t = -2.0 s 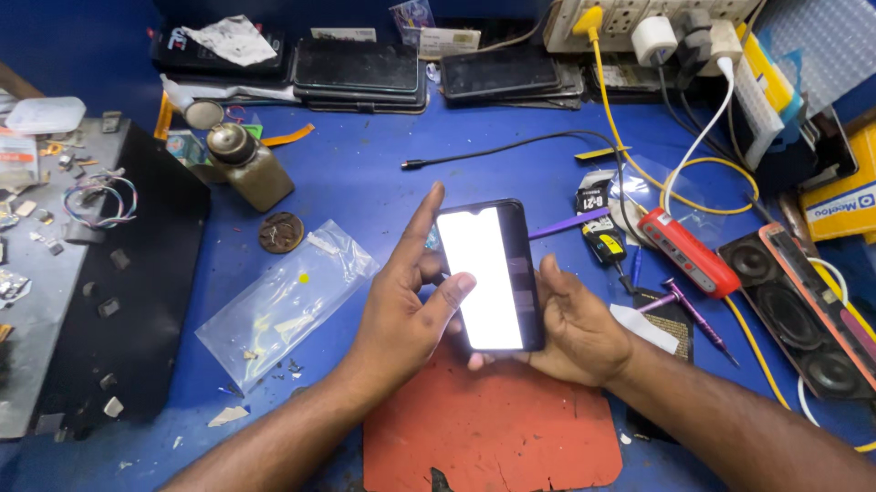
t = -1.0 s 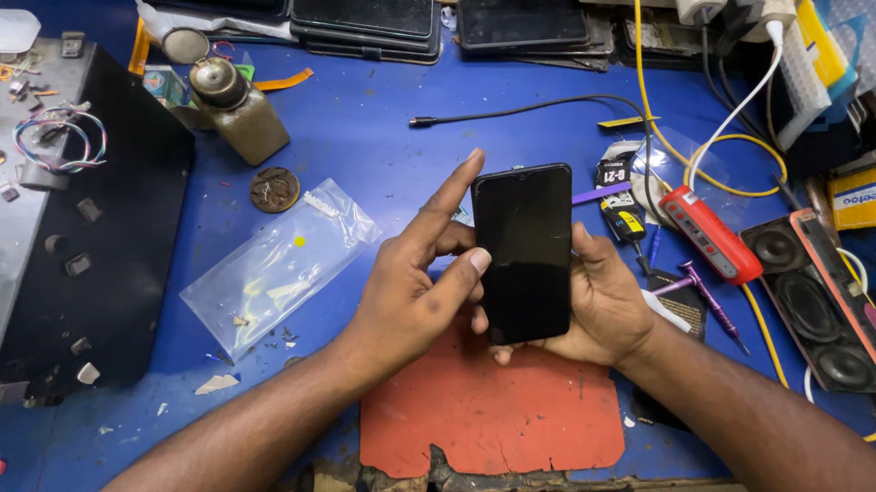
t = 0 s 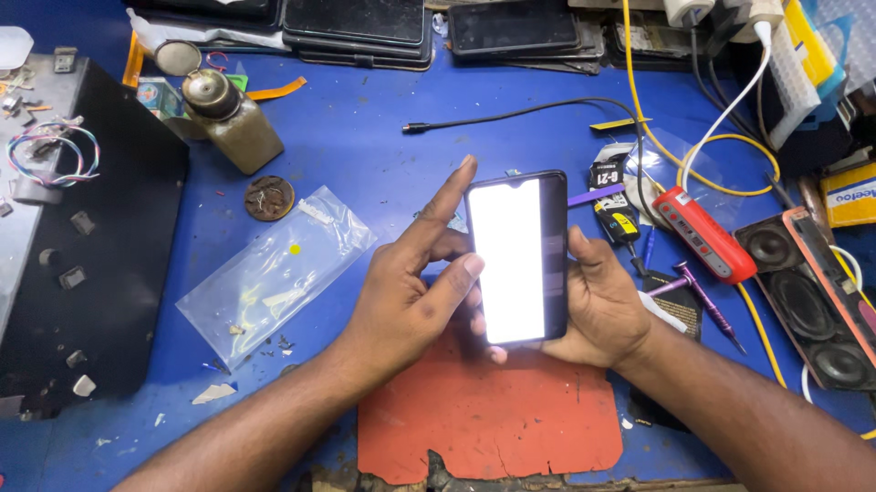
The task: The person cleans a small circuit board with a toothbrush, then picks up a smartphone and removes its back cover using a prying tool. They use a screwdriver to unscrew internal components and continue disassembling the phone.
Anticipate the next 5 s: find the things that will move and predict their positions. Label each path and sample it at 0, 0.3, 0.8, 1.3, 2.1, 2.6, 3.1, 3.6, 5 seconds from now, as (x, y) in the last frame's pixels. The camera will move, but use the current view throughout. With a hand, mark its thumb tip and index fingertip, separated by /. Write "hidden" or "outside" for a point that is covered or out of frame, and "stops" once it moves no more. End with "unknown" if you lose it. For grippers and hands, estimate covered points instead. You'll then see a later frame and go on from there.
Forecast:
black smartphone: (517, 258) (517, 257) (537, 246) (544, 237) (482, 231) (478, 229) (481, 248) (492, 236) (484, 249)
left hand: (477, 267)/(463, 158) (474, 267)/(462, 159) (407, 204)/(364, 107) (347, 188)/(401, 129) (462, 252)/(472, 212) (474, 265)/(441, 151) (488, 272)/(416, 141) (448, 235)/(428, 159) (448, 240)/(435, 194)
right hand: (579, 224)/(481, 255) (579, 223)/(482, 257) (596, 209)/(494, 233) (607, 200)/(501, 220) (508, 274)/(517, 186) (533, 248)/(495, 202) (535, 266)/(467, 236) (545, 227)/(477, 233) (540, 254)/(476, 252)

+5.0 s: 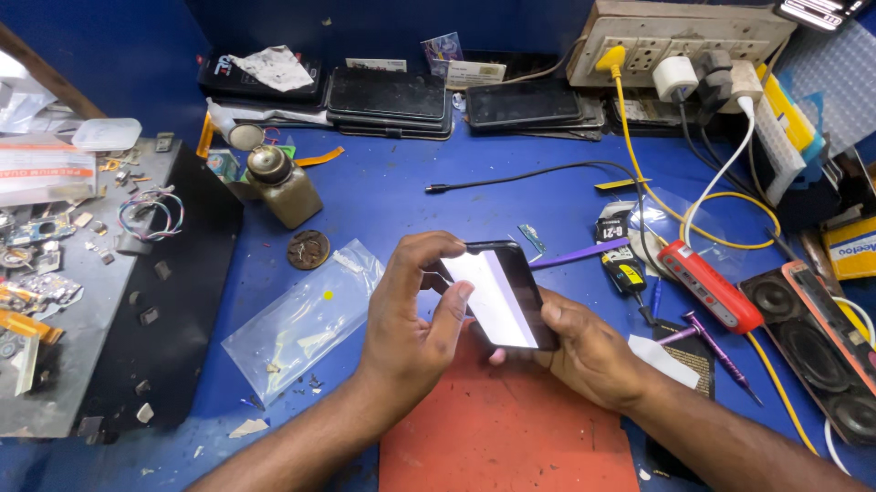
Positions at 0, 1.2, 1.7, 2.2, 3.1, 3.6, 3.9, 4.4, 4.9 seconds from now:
black smartphone: (498, 295) (496, 300) (504, 277) (468, 312) (503, 343) (505, 345) (503, 347) (513, 353) (519, 361)
left hand: (465, 286)/(454, 246) (476, 298)/(460, 254) (505, 315)/(454, 216) (443, 259)/(458, 236) (499, 361)/(499, 341) (507, 373)/(493, 342) (507, 374)/(488, 347) (510, 380)/(487, 360) (512, 386)/(499, 352)
right hand: (550, 300)/(492, 298) (540, 306)/(488, 290) (526, 313)/(506, 254) (519, 340)/(503, 286) (584, 338)/(580, 317) (585, 361)/(568, 337) (584, 366)/(566, 343) (556, 361)/(556, 345) (562, 364)/(565, 353)

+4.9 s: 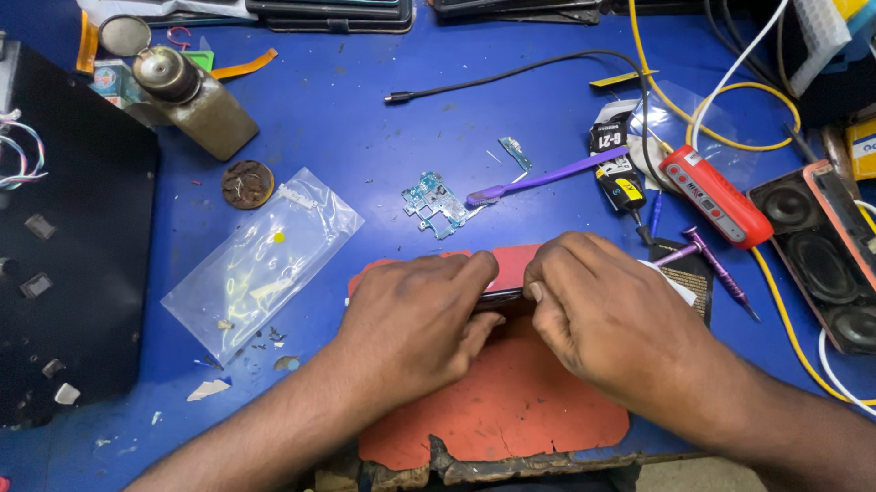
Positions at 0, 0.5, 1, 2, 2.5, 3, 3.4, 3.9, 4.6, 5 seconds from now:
black smartphone: (495, 299) (519, 284) (484, 290) (470, 291) (461, 294) stops
small metal blade: hidden hidden hidden hidden (606, 275) (559, 278) (549, 278) (544, 284) (541, 284) (551, 275)
left hand: (489, 326)/(472, 291) (483, 313)/(513, 271) (520, 308)/(536, 281) (509, 309)/(504, 282) (502, 308)/(498, 287) (497, 305)/(499, 288) (502, 313)/(498, 287) (502, 312)/(498, 285) (500, 310)/(494, 283) (505, 310)/(493, 276)
right hand: (544, 300)/(549, 289) (568, 273)/(566, 265) (566, 282)/(572, 276) (620, 263)/(616, 228) (607, 272)/(628, 255) (585, 274)/(567, 253) (567, 280)/(560, 263) (597, 301)/(559, 276) (594, 282)/(557, 280) (559, 268)/(549, 251)

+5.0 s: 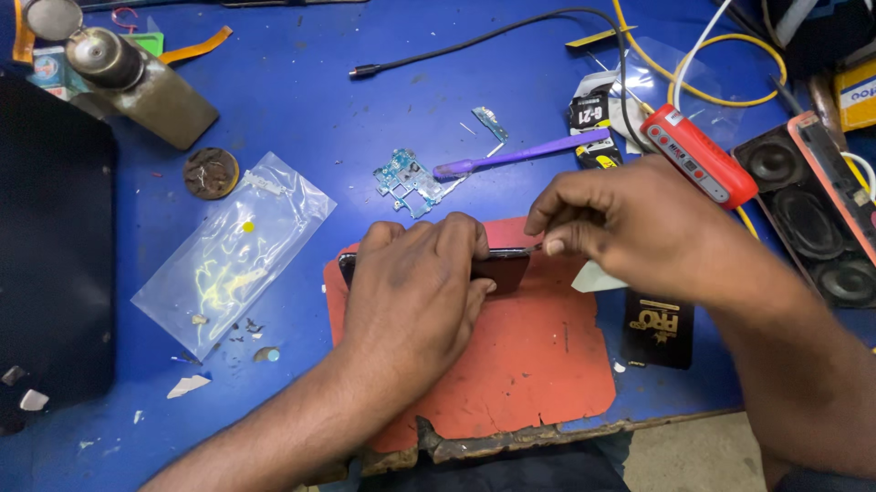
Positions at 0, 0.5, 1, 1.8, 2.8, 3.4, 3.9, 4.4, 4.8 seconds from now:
right hand: (541, 239)/(531, 222) (554, 246)/(534, 228) (550, 254)/(533, 234) (566, 264)/(540, 245) (557, 281)/(539, 272) (821, 11)/outside outside (870, 40)/outside (847, 34)/outside

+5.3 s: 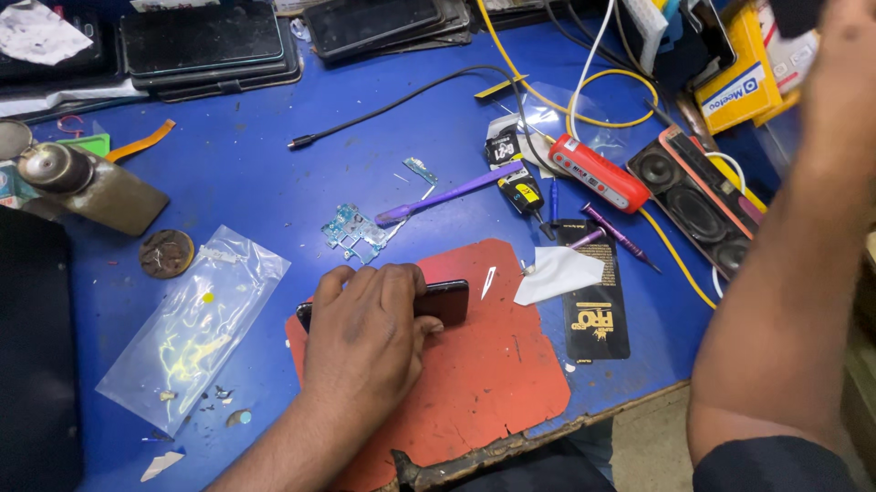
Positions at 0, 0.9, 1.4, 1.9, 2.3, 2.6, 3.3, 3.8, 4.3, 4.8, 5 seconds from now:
black smartphone: (386, 309) (391, 307) (400, 300) (398, 303) (398, 302) (394, 301) (407, 307) stops
black plastic card with gold print: (797, 16) (537, 269) (530, 293) (528, 294) (539, 310) (526, 305) (474, 271) (471, 275) stops
left hand: (435, 324)/(415, 290) (435, 309)/(420, 294) (432, 317)/(417, 282) (403, 319)/(383, 277) (402, 320)/(379, 282) (399, 320)/(376, 278) (381, 320)/(397, 288) (385, 323)/(403, 252) (393, 323)/(397, 258) stops
right hand: (801, 38)/(797, 34) (497, 274)/(474, 238) (465, 297)/(437, 268) (478, 304)/(431, 253) (486, 314)/(430, 257) (472, 308)/(426, 246) (450, 292)/(456, 275) (446, 295)/(454, 280) (450, 288)/(459, 278) (451, 280)/(462, 269) (447, 283)/(458, 270)

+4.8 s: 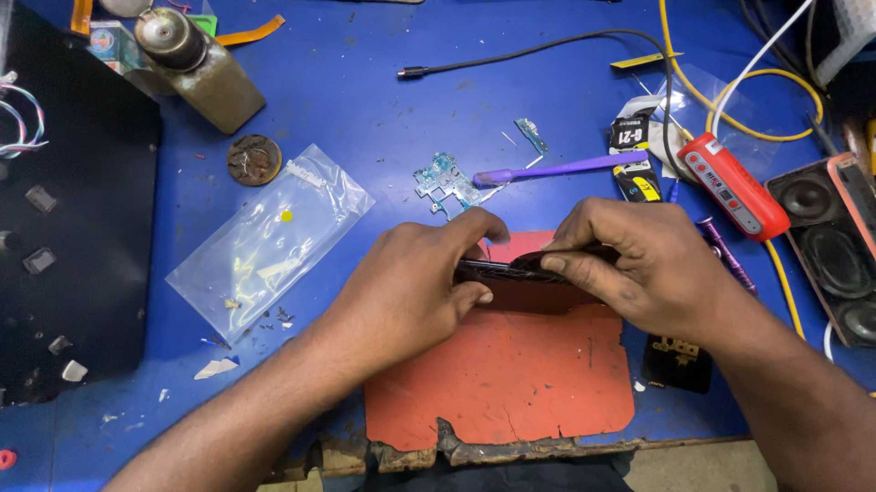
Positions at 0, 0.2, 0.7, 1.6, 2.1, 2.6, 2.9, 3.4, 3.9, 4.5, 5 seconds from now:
black smartphone: (498, 283) (498, 283) (500, 285) (498, 288) (498, 288) (506, 253) (515, 264) (525, 273) (523, 272) (490, 269) (498, 272)
black plastic card with gold print: (575, 260) (574, 261) (566, 264) (564, 271) (576, 261) (589, 251) (582, 257) (594, 273) (589, 278) (548, 280) (559, 274)
left hand: (485, 294)/(497, 239) (484, 296)/(499, 231) (486, 293)/(505, 230) (487, 300)/(510, 233) (497, 314)/(521, 230) (486, 240)/(498, 203) (507, 256)/(517, 202) (518, 271)/(528, 207) (513, 279)/(525, 205) (419, 184)/(501, 179) (448, 210)/(507, 199)
right hand: (552, 265)/(569, 256) (548, 267)/(564, 256) (543, 276)/(560, 260) (538, 280)/(553, 265) (511, 293)/(524, 270) (563, 223)/(566, 209) (562, 236)/(569, 231) (568, 243)/(581, 237) (553, 255)/(569, 245) (533, 227)/(537, 227) (539, 231)/(547, 234)

